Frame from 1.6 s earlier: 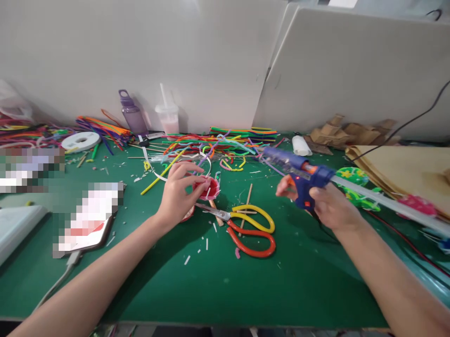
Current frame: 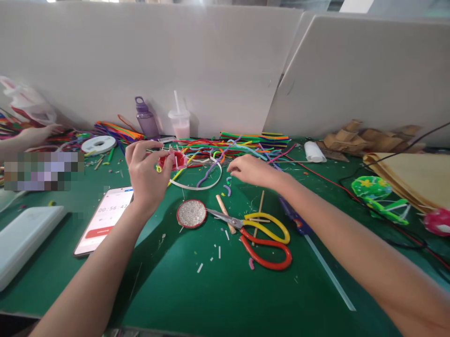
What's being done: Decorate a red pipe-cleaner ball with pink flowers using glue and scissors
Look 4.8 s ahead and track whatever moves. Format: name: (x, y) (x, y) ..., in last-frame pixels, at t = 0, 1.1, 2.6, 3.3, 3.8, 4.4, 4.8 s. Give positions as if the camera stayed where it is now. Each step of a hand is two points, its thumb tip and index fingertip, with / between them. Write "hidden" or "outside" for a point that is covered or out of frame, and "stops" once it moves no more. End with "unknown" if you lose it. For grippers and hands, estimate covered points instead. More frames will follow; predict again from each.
red pipe-cleaner ball with pink flowers: (171, 161) (215, 190) (230, 209) stops
left hand: (173, 155)/(177, 155) (216, 187)/(222, 186) (232, 203)/(235, 204) stops
right hand: (235, 172)/(229, 176) (282, 180)/(279, 183) (243, 199)/(240, 202) (241, 201)/(240, 203) (246, 202)/(236, 203) stops

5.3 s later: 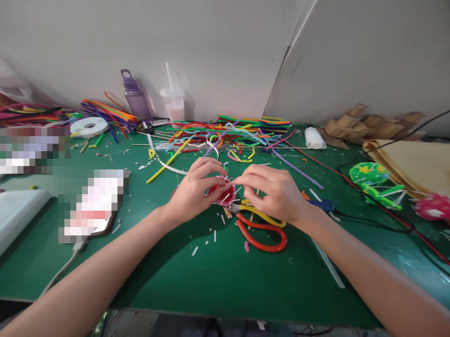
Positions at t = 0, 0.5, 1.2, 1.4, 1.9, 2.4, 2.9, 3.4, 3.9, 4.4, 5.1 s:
red pipe-cleaner ball with pink flowers: (225, 194) (225, 193) (225, 194) (225, 194) (225, 194) (226, 193) (227, 194) (229, 200) stops
right hand: (245, 186)/(233, 186) (246, 185)/(234, 184) (248, 184)/(235, 184) (245, 186)/(233, 186) (246, 185)/(233, 185) (250, 182)/(235, 182) (254, 179)/(238, 175) (245, 181)/(234, 166) (243, 185)/(230, 174) (241, 187)/(227, 180) (240, 187)/(225, 182)

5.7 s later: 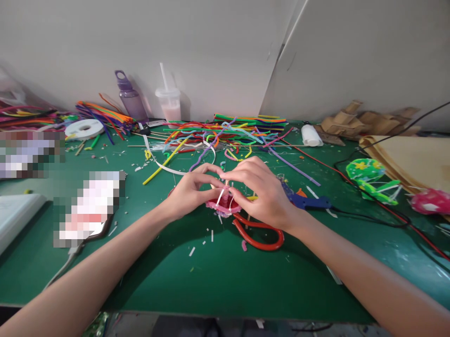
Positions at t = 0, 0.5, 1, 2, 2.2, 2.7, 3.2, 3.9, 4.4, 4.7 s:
red pipe-cleaner ball with pink flowers: (225, 203) (225, 203) (225, 198) (221, 191) (221, 191) (224, 177) (221, 172) (238, 164) (237, 161) (234, 164)
left hand: (226, 191)/(228, 191) (227, 191)/(229, 192) (224, 185)/(225, 188) (224, 188)/(228, 189) (223, 189)/(229, 190) (211, 171)/(211, 162) (209, 165)/(218, 158) (211, 166)/(218, 159) (226, 190)/(225, 186) (228, 190)/(227, 185)
right hand: (236, 185)/(221, 181) (236, 185)/(219, 170) (243, 178)/(231, 154) (230, 190)/(229, 191) (231, 190)/(230, 193) (237, 176)/(239, 180) (237, 177)/(240, 182) (232, 181)/(228, 178) (228, 179)/(227, 181) (225, 181)/(226, 182)

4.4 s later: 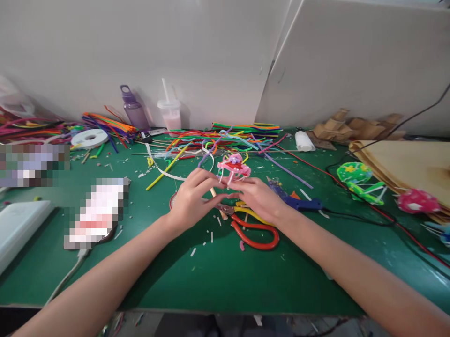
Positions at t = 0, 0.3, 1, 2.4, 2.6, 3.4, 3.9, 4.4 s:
red pipe-cleaner ball with pink flowers: (234, 168) (231, 170) (229, 170) (233, 169) (233, 169) (237, 167) (227, 192) (225, 196)
left hand: (224, 193)/(223, 190) (226, 194)/(226, 189) (226, 195)/(223, 195) (227, 194)/(226, 188) (225, 192)/(227, 188) (215, 177)/(220, 176) (224, 194)/(226, 189) (227, 200)/(230, 195)
right hand: (226, 184)/(226, 185) (224, 186)/(224, 187) (223, 186)/(221, 189) (226, 183)/(225, 187) (226, 184)/(226, 188) (227, 182)/(223, 186) (226, 199)/(220, 195) (224, 204)/(217, 200)

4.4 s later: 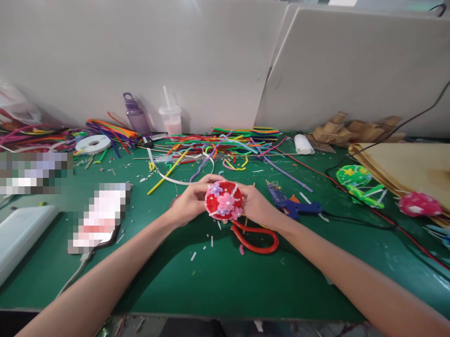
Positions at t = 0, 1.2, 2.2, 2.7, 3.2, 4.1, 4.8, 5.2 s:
blue hot glue gun: (289, 206) (289, 206) (289, 206) (289, 206) (289, 207) (300, 140) (282, 160) (283, 163)
red pipe-cleaner ball with pink flowers: (224, 200) (219, 197) (221, 182) (223, 180) stops
left hand: (226, 205)/(229, 199) (222, 200)/(216, 194) (208, 179)/(211, 175) (199, 175)/(202, 175) (196, 170)/(198, 178) (213, 165)/(217, 162) (210, 181)/(213, 172) (211, 170)/(212, 173)
right hand: (224, 209)/(217, 205) (230, 190)/(228, 189) (224, 176)/(225, 178) (266, 154)/(269, 154) (298, 211)/(288, 195) (294, 154)/(276, 152) (283, 169)/(265, 169) (282, 171)/(266, 169)

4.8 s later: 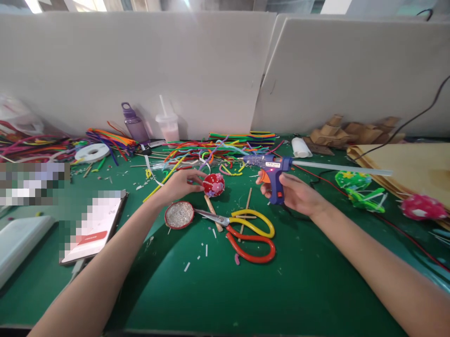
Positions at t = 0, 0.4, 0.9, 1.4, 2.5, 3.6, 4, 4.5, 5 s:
blue hot glue gun: (273, 168) (275, 170) (272, 175) (282, 169) stops
left hand: (205, 188)/(209, 178) (206, 176)/(208, 180) (213, 180)/(212, 182) (212, 184)/(214, 184) (213, 183)/(213, 180) (212, 189)/(213, 182) stops
right hand: (277, 175)/(260, 174) (276, 177)/(261, 175) (276, 180)/(257, 182) (285, 170)/(267, 172) (285, 166)/(267, 169) (286, 164)/(269, 171) (285, 164)/(270, 171) (286, 164)/(270, 173) (285, 165)/(267, 176)

